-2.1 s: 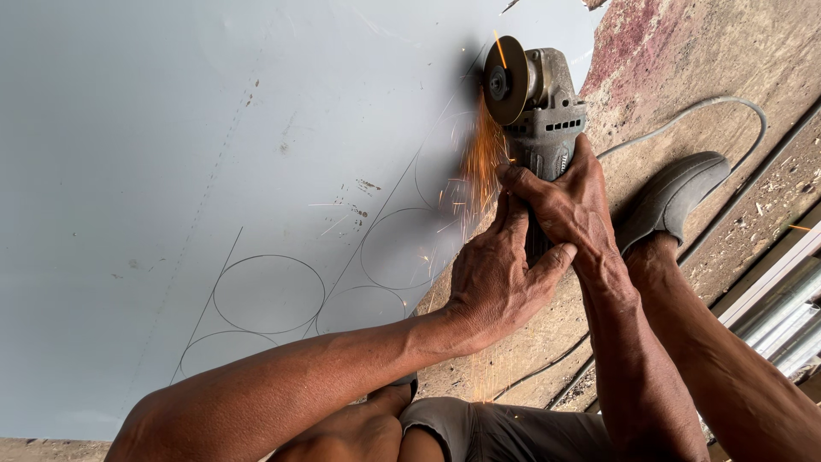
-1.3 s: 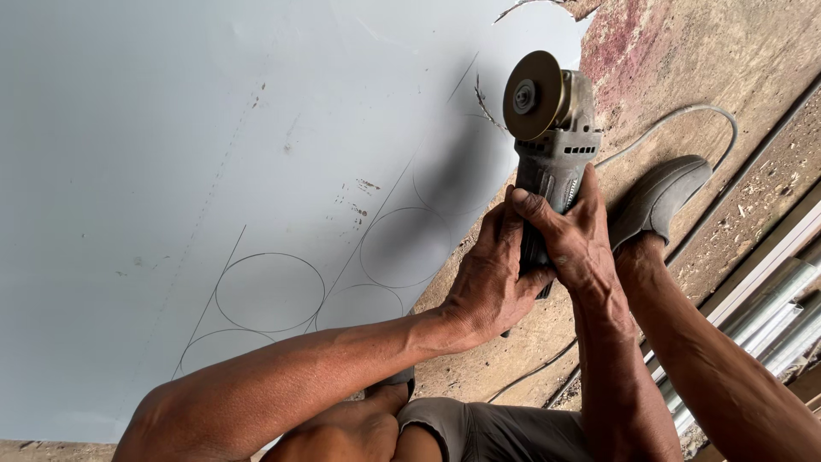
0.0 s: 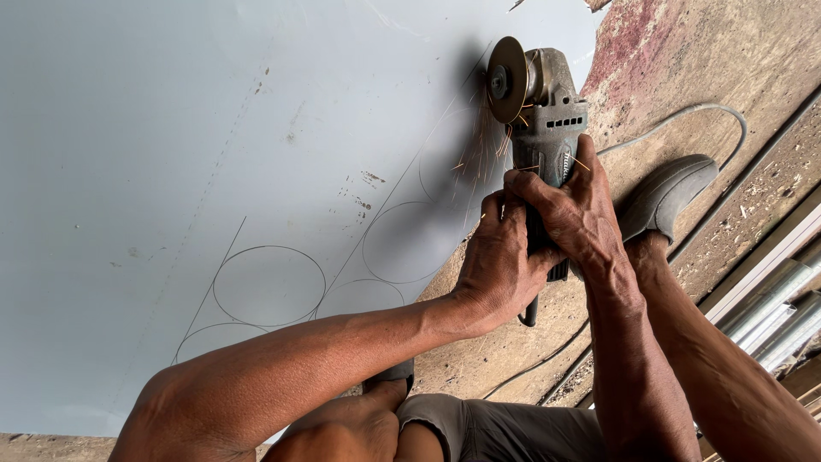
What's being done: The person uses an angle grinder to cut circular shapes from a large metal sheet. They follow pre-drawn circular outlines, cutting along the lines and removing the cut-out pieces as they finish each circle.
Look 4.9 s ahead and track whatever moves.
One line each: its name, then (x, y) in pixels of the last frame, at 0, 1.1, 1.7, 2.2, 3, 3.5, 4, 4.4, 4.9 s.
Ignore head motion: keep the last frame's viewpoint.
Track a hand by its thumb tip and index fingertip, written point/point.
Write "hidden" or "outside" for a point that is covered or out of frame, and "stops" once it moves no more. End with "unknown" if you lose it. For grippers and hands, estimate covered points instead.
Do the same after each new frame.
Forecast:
angle grinder: (545, 141) (548, 137) (556, 144) (547, 138) (551, 141) (537, 153) (527, 195) (525, 176) (534, 154)
left hand: (562, 256)/(527, 206) (556, 254)/(540, 211) (574, 259)/(537, 214) (569, 254)/(529, 204) (573, 259)/(533, 204) (521, 268)/(493, 193) (528, 302)/(503, 224) (535, 286)/(507, 213) (552, 268)/(517, 207)
right hand: (512, 183)/(546, 153) (515, 178)/(552, 144) (525, 188)/(560, 153) (518, 180)/(552, 150) (519, 183)/(556, 149) (502, 183)/(531, 166) (493, 224)/(524, 201) (496, 206)/(527, 186) (506, 188)/(539, 165)

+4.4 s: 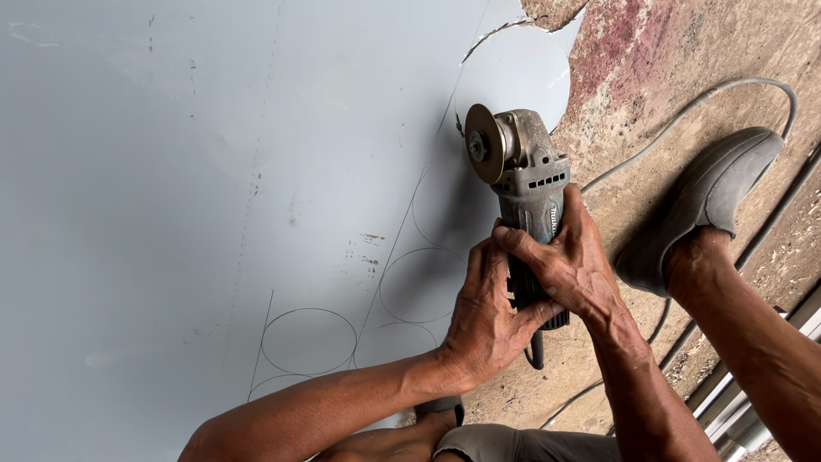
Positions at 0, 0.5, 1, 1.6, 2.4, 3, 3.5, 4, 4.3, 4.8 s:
angle grinder: (530, 198) (534, 175) (534, 168) (534, 157) (540, 163) (529, 158) (526, 151) (526, 150) (535, 160) (521, 153)
left hand: (560, 310)/(517, 240) (576, 289)/(528, 229) (578, 280)/(528, 218) (573, 267)/(527, 209) (570, 281)/(518, 217) (563, 272)/(512, 213) (548, 270)/(518, 224) (554, 271)/(516, 213) (553, 283)/(512, 221) (538, 273)/(499, 213)
right hand: (502, 236)/(539, 204) (507, 217)/(543, 184) (508, 211)/(538, 170) (508, 201)/(534, 159) (509, 207)/(539, 174) (499, 202)/(536, 169) (494, 194)/(532, 162) (491, 196)/(530, 161) (501, 204)/(541, 170) (489, 195)/(523, 166)

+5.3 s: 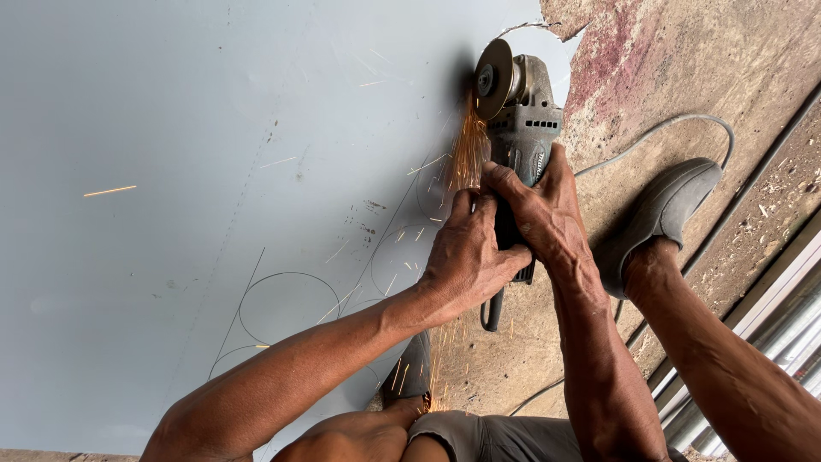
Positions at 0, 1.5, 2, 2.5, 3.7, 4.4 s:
angle grinder: (522, 142) (524, 148) (526, 146) (611, 163) outside outside
left hand: (522, 257)/(494, 202) (532, 264)/(500, 215) (520, 254)/(507, 219) (638, 312)/(583, 215) (620, 292)/(562, 223) (765, 231)/(700, 241)
right hand: (489, 170)/(521, 156) (494, 180)/(526, 165) (494, 179)/(528, 156) (571, 209)/(621, 148) outside outside

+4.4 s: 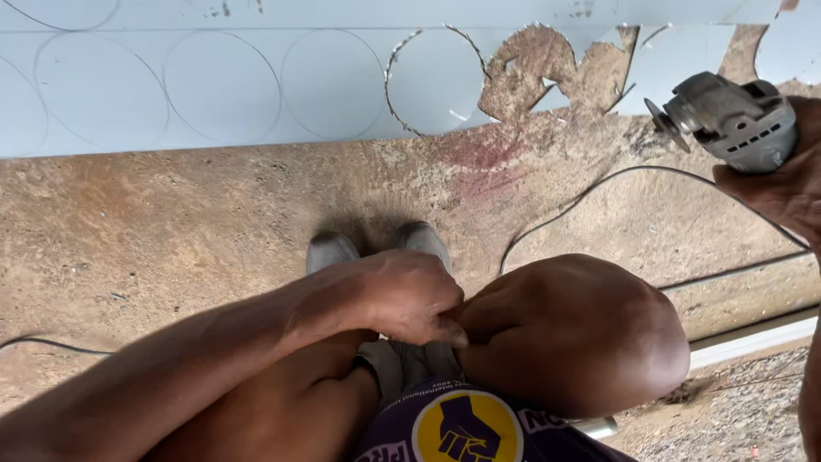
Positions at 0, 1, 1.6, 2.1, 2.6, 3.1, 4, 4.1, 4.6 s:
angle grinder: (741, 123) outside outside outside outside outside outside outside outside
left hand: (457, 343)/(422, 325) (427, 346)/(417, 317) (550, 314)/(556, 298) (645, 87)/(580, 43) (675, 31)/(597, 14) (671, 30)/(584, 20) (678, 22)/(577, 17) (669, 20)/(568, 13) (678, 10)/(575, 4)
right hand: (713, 158)/(728, 126) outside (764, 72)/outside (572, 31)/outside (567, 28)/outside (561, 30)/outside (551, 32)/outside (554, 28)/outside (549, 21)/outside

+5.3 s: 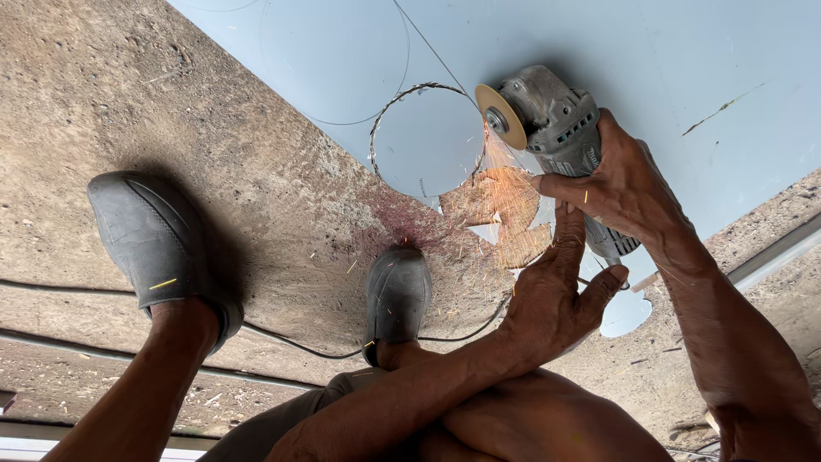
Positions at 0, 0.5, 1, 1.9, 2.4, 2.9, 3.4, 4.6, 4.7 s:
angle grinder: (568, 142) (572, 144) (574, 144) (572, 141) (574, 138) (579, 138) (576, 133) (576, 127) (577, 125)
left hand: (627, 274)/(566, 190) (629, 276)/(571, 194) (633, 272)/(571, 194) (634, 270)/(571, 191) (636, 271)/(574, 191) (640, 275)/(580, 200) (638, 265)/(579, 189) stops
right hand: (543, 188)/(573, 119) (545, 189)/(578, 123) (548, 192)/(579, 121) (548, 190)/(580, 118) (551, 187)/(576, 117) (556, 188)/(582, 117) (552, 185)/(568, 110) (552, 178)/(582, 106) (553, 175)/(582, 105)

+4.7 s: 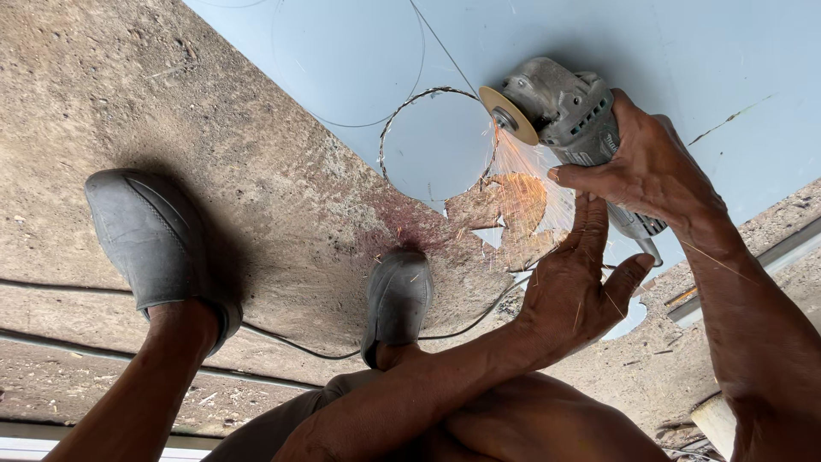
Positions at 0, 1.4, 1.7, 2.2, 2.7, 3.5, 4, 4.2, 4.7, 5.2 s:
angle grinder: (585, 131) (594, 122) (596, 131) (590, 124) (590, 115) (589, 117) (623, 177) (626, 210) (610, 225) (604, 219)
round sheet metal disc: (439, 145) (439, 145) (439, 145) (439, 145) (439, 145) (439, 145) (439, 145) (439, 145) (442, 139) (453, 161)
left hand: (646, 271)/(586, 195) (675, 257)/(601, 179) (672, 268)/(599, 187) (668, 261)/(593, 179) (672, 251)/(595, 163) (681, 259)/(603, 176) (444, 233)/(445, 216) (404, 203)/(392, 176) (412, 194)/(399, 167) (408, 205)/(406, 188)
right hand: (559, 180)/(590, 110) (571, 173)/(595, 89) (569, 178)/(599, 108) (567, 173)/(595, 98) (571, 166)/(597, 85) (574, 168)/(616, 106) (580, 202)/(597, 152) (597, 229)/(604, 200) (585, 246)/(591, 228) (581, 233)/(584, 214)

